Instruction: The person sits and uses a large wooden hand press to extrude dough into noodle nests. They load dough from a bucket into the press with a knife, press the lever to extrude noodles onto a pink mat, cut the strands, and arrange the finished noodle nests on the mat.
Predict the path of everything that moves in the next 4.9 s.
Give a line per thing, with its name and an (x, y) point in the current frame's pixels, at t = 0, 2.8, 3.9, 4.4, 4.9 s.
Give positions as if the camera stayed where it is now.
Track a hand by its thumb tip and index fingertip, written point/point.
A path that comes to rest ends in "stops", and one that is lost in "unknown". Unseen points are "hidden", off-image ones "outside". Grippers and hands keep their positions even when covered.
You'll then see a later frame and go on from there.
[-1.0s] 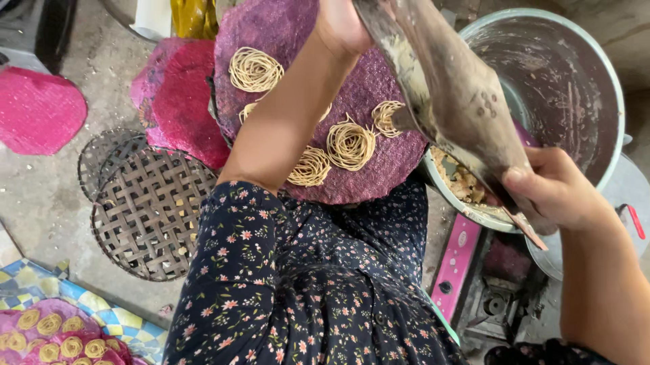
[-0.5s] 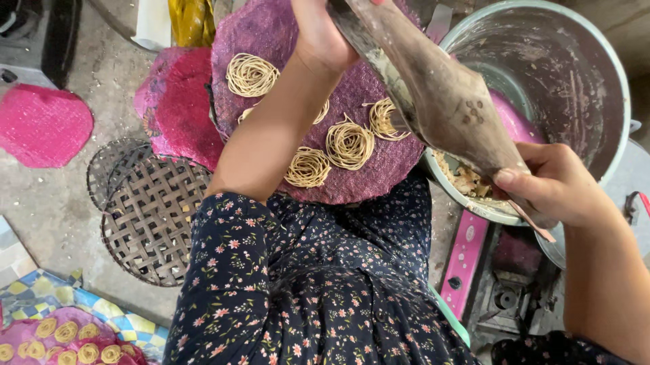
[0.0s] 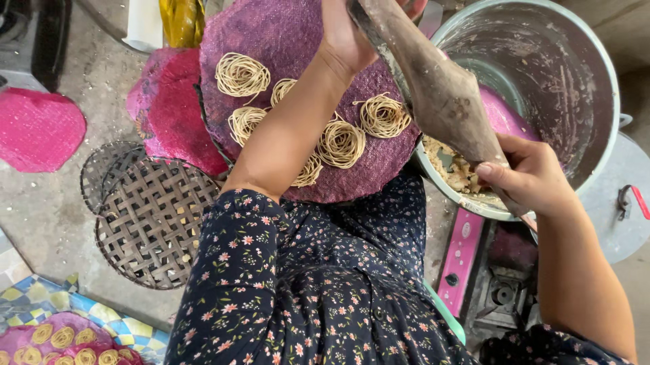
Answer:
wooden press half with metal barrel: (404, 93) (364, 75) (444, 62) (498, 179) (445, 156)
wooden press half with white plunger: (449, 101) (394, 63) (479, 48) (569, 193) (624, 193)
left hand: outside outside (435, 62)/(432, 28) (469, 192)/(465, 181) (463, 179)/(480, 153)
right hand: (484, 168)/(480, 148) (446, 110)/(445, 104) (490, 110)/(470, 117) (524, 202)/(538, 196) outside

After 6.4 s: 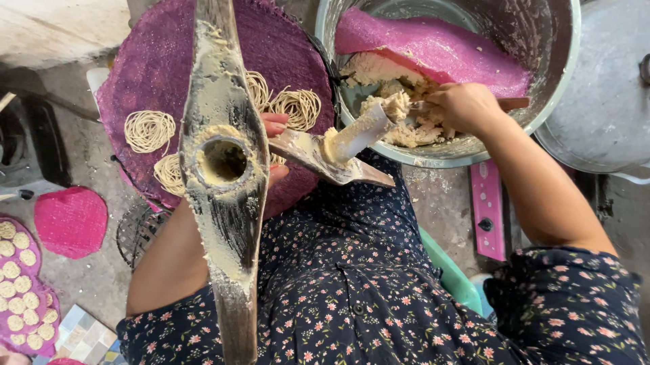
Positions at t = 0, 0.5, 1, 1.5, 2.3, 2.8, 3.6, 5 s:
wooden press half with metal barrel: (223, 160) (357, 85) (411, 44) (393, 25) (397, 33) (410, 37) (380, 15) (324, 32)
wooden press half with white plunger: (335, 154) (391, 126) (379, 125) (380, 115) (378, 114) (381, 123) (416, 97) (388, 113)
wooden dough knife: (469, 104) (572, 70) outside outside (614, 16) (603, 28) (466, 116) (513, 124)
left hand: (287, 170)/(279, 133) (357, 119)/(354, 77) (383, 64)/(382, 53) (380, 54)/(375, 47) (365, 54)/(366, 44) (379, 69)/(376, 59) (384, 32)/(375, 21) (323, 62)/(361, 16)
right hand: (438, 109)/(429, 103) (585, 92)/(584, 56) (469, 31)/(471, 31) outside (583, 12)/outside (467, 51)/(491, 40) (479, 82)/(490, 73) (515, 95)/(526, 89)

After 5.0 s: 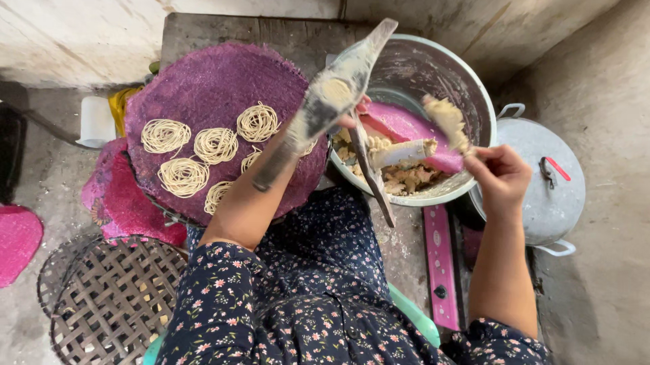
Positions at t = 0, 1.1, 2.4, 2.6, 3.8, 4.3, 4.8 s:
wooden press half with metal barrel: (334, 93) (282, 62) outside outside outside outside outside
wooden press half with white plunger: (374, 157) (367, 137) (97, 254) (114, 254) (114, 285) (101, 251) (105, 250)
wooden dough knife: (465, 149) (418, 180) (372, 186) stops
round tray with purple-pink mat: (225, 132) (225, 132) (238, 140) (236, 141) (236, 141) (241, 131) (253, 139)
left hand: (331, 112)/(361, 89) (314, 73)/(328, 57) outside outside outside outside outside
right hand: (462, 162)/(469, 159) (424, 186)/(432, 180) (340, 142)/(337, 141) (359, 172)/(371, 157) (324, 234)/(315, 223) (342, 138)/(339, 144) (310, 240)/(301, 234)

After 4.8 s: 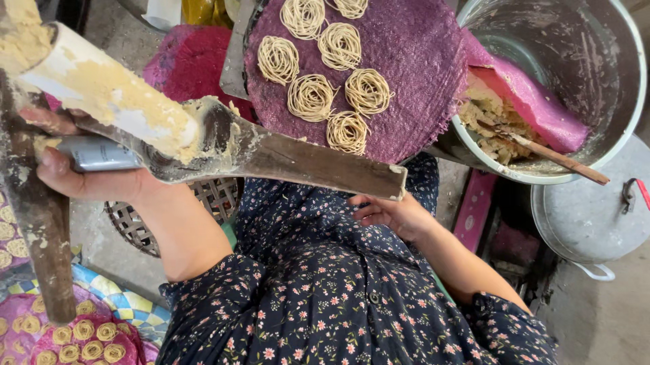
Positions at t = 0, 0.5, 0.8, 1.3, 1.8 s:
wooden press half with metal barrel: (28, 157) (36, 130) (59, 107) (251, 83) (354, 103)
wooden press half with white plunger: (203, 140) (227, 103) (249, 94) (393, 162) (471, 100)
round tray with purple-pink mat: (355, 66) (357, 63) (338, 69) stops
left hand: (47, 156)/(32, 113) (60, 126)/(45, 85) (92, 102)/(85, 60) (281, 124)/(291, 37) (363, 117)/(376, 76)
right hand: (381, 188)/(370, 180) (424, 133)/(419, 135) (358, 189)/(345, 183) (441, 171)/(381, 148) (439, 151)/(528, 58)

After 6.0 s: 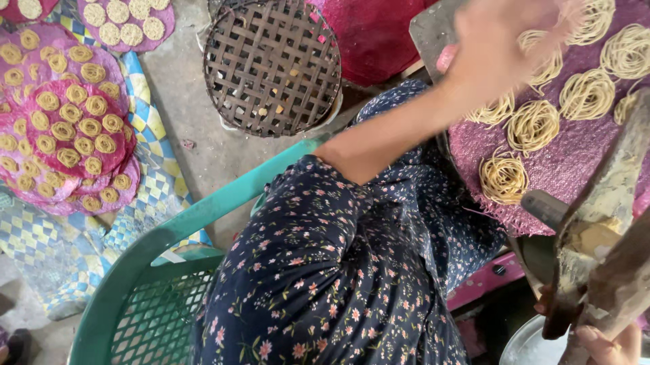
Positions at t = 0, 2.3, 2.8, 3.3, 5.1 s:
wooden press half with metal barrel: (591, 231) (587, 177) (584, 195) (587, 198) (625, 174)
wooden press half with white plunger: (625, 274) (636, 194) (633, 220) (633, 228) outside
right hand: (585, 332)/(578, 288) (620, 266)/(576, 244) (617, 291)/(592, 273) (590, 292)/(577, 273) outside/(624, 241)

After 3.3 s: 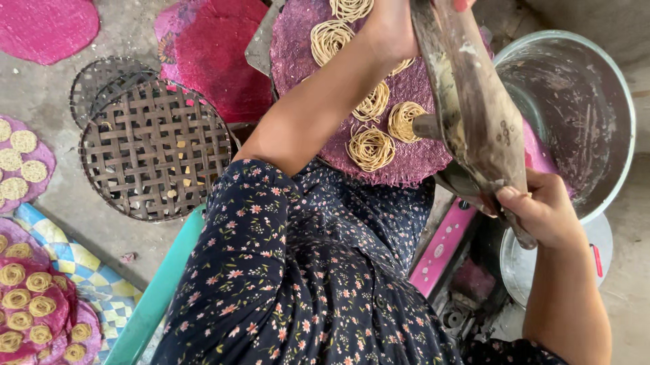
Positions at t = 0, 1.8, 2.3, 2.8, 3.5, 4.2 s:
wooden press half with metal barrel: (450, 122) (477, 84) (476, 69) (472, 107) (530, 95) (480, 231)
wooden press half with white plunger: (493, 127) (514, 80) (518, 63) (506, 103) (561, 96) (498, 170)
right hand: (504, 192)/(492, 181) (527, 128)/(510, 134) (533, 124)/(532, 110) (523, 157)/(522, 144) (555, 153)/(539, 144) (485, 193)/(530, 166)

